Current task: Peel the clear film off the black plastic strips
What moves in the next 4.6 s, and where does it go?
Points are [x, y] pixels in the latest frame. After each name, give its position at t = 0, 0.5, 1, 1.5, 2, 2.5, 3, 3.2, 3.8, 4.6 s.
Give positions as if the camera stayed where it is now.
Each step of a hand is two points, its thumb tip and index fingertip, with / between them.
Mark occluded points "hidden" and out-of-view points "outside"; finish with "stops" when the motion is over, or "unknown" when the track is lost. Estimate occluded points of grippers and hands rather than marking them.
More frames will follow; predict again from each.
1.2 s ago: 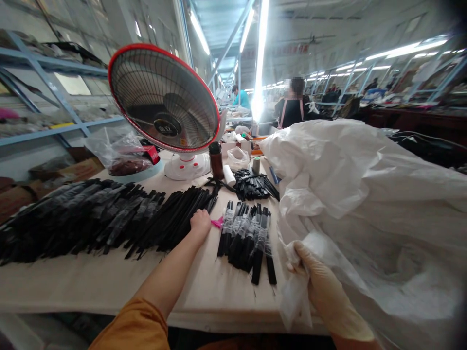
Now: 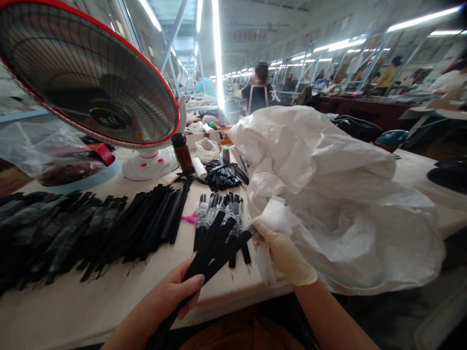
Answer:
bunch of clear plastic film sleeves: [270, 222] [257, 245] [255, 268] [250, 252] [253, 253] [250, 243] [267, 228] [262, 243] [268, 237] [269, 241]
bunch of black plastic strips: [206, 259] [214, 250] [214, 248] [200, 215] [214, 233] [220, 228] [209, 256] [210, 261] [209, 271] [210, 272]
left hand: [209, 273]/[209, 270] [221, 260]/[215, 264] [227, 259]/[220, 264] [198, 224]/[200, 222] [223, 239]/[218, 241] [229, 233]/[227, 237] [216, 269]/[215, 274] [212, 275]/[212, 275] [212, 282]/[214, 279] [210, 283]/[216, 279]
right hand: [255, 224]/[256, 233] [230, 246]/[231, 258] [246, 234]/[246, 251] [246, 230]/[241, 224] [250, 225]/[243, 221] [235, 248]/[230, 245] [256, 222]/[253, 220] [256, 221]/[254, 220] [256, 230]/[253, 225] [261, 229]/[257, 220]

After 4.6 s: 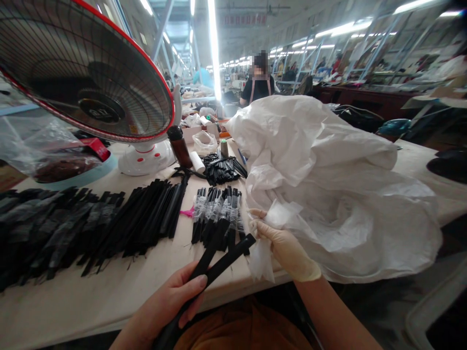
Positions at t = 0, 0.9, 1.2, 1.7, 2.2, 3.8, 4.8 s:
bunch of clear plastic film sleeves: [266, 233] [261, 224] [261, 227] [268, 237] hidden [270, 223] [262, 251]
bunch of black plastic strips: [207, 264] [217, 235] [221, 236] [211, 251] [213, 268] [206, 265] [204, 251]
left hand: [207, 275]/[213, 271] [236, 243]/[227, 242] [233, 245]/[226, 244] [217, 257]/[215, 254] [220, 277]/[218, 272] [210, 273]/[210, 269] [217, 258]/[212, 260]
right hand: [258, 221]/[254, 213] [238, 237]/[235, 228] [252, 224]/[241, 222] [262, 215]/[263, 228] unknown

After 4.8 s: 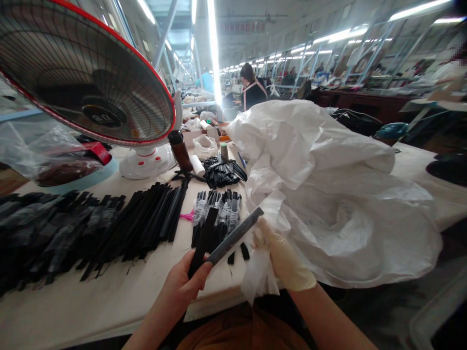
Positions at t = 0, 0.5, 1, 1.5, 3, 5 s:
bunch of clear plastic film sleeves: [261, 255] [230, 288] [246, 249] hidden [259, 251] [259, 243]
bunch of black plastic strips: [204, 255] [210, 250] [194, 210] [224, 229] [234, 249] hidden
left hand: [217, 262]/[212, 264] [211, 258]/[209, 265] [203, 217]/[206, 220] [228, 236]/[225, 244] [220, 259]/[220, 269] [178, 211]/[173, 207]
right hand: [246, 225]/[246, 235] [233, 235]/[229, 244] [246, 221]/[239, 221] unknown

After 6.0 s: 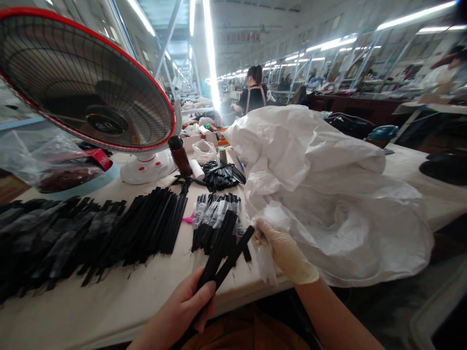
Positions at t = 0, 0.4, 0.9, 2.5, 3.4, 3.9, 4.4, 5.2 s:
bunch of clear plastic film sleeves: [266, 238] [265, 232] [241, 277] [267, 229] [259, 242] [260, 257] [252, 255] [258, 229]
bunch of black plastic strips: [216, 262] [214, 252] [214, 247] [228, 262] [221, 245] [220, 255] [224, 244] [232, 227]
left hand: [219, 280]/[217, 285] [222, 267]/[217, 266] [221, 260]/[215, 267] [234, 274]/[232, 279] [224, 255]/[220, 255] [225, 260]/[218, 273] unknown
right hand: [257, 222]/[257, 237] [227, 252]/[235, 269] [236, 237]/[232, 251] [257, 217]/[256, 220] [236, 243]/[239, 260] [249, 230]/[249, 250] [251, 222]/[243, 219] [239, 237]/[239, 241]

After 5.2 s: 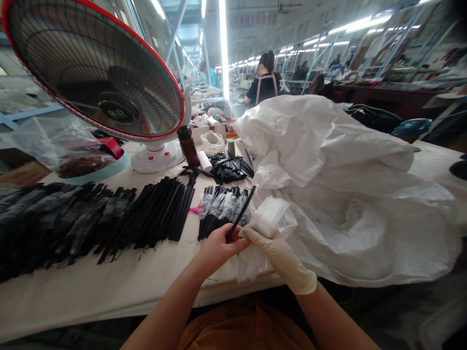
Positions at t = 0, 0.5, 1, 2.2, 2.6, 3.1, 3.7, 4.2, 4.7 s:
bunch of clear plastic film sleeves: [266, 222] [259, 234] [242, 253] [270, 245] [270, 239] [269, 236] [251, 259] [263, 244] [259, 240]
bunch of black plastic strips: [238, 218] [230, 213] [230, 201] [235, 231] [244, 254] [241, 246] [243, 233] [227, 212] hidden
left hand: [248, 241]/[245, 237] [237, 226]/[236, 232] [237, 219]/[237, 219] [237, 250]/[237, 254] [244, 268]/[249, 283] [237, 263]/[238, 271] [227, 249]/[227, 241] [223, 217]/[223, 209] [244, 232]/[242, 239]
right hand: [245, 228]/[244, 232] [237, 243]/[237, 244] [227, 280]/[226, 270] [257, 225]/[261, 235] [265, 212]/[264, 228] [247, 234]/[249, 240] [243, 229]/[241, 235] [258, 218]/[254, 219] [264, 211]/[254, 209]

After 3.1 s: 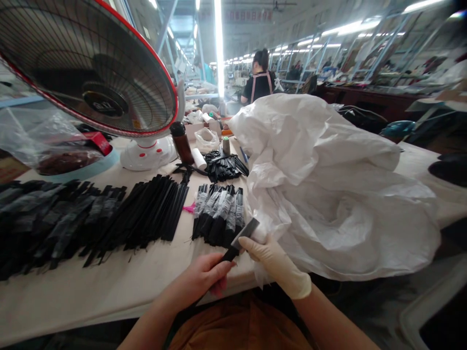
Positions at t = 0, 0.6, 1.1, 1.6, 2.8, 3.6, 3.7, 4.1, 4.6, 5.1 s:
bunch of clear plastic film sleeves: [264, 235] [246, 258] [258, 243] [255, 239] [247, 252] [255, 231] [261, 222] [262, 223] [241, 268] [245, 257]
bunch of black plastic strips: [236, 245] [238, 232] [222, 211] hidden hidden hidden hidden hidden hidden hidden
bunch of black plastic strips: hidden hidden hidden hidden [171, 198] [213, 251] [214, 249] [212, 239] [222, 241] [243, 244]
left hand: [232, 263]/[233, 271] [222, 248]/[222, 241] [218, 216]/[218, 208] [240, 231]/[238, 238] [174, 207]/[170, 205] [209, 264]/[214, 273] [210, 263]/[216, 274] [216, 252]/[212, 259] [221, 256]/[213, 264] [233, 260]/[229, 266]
right hand: [242, 234]/[244, 240] [239, 229]/[236, 235] [254, 217]/[249, 218] [260, 210]/[250, 208] [240, 226]/[241, 228] [248, 215]/[248, 222] [243, 220]/[244, 227] [225, 242]/[232, 254] [245, 223]/[240, 238] [242, 230]/[239, 230]

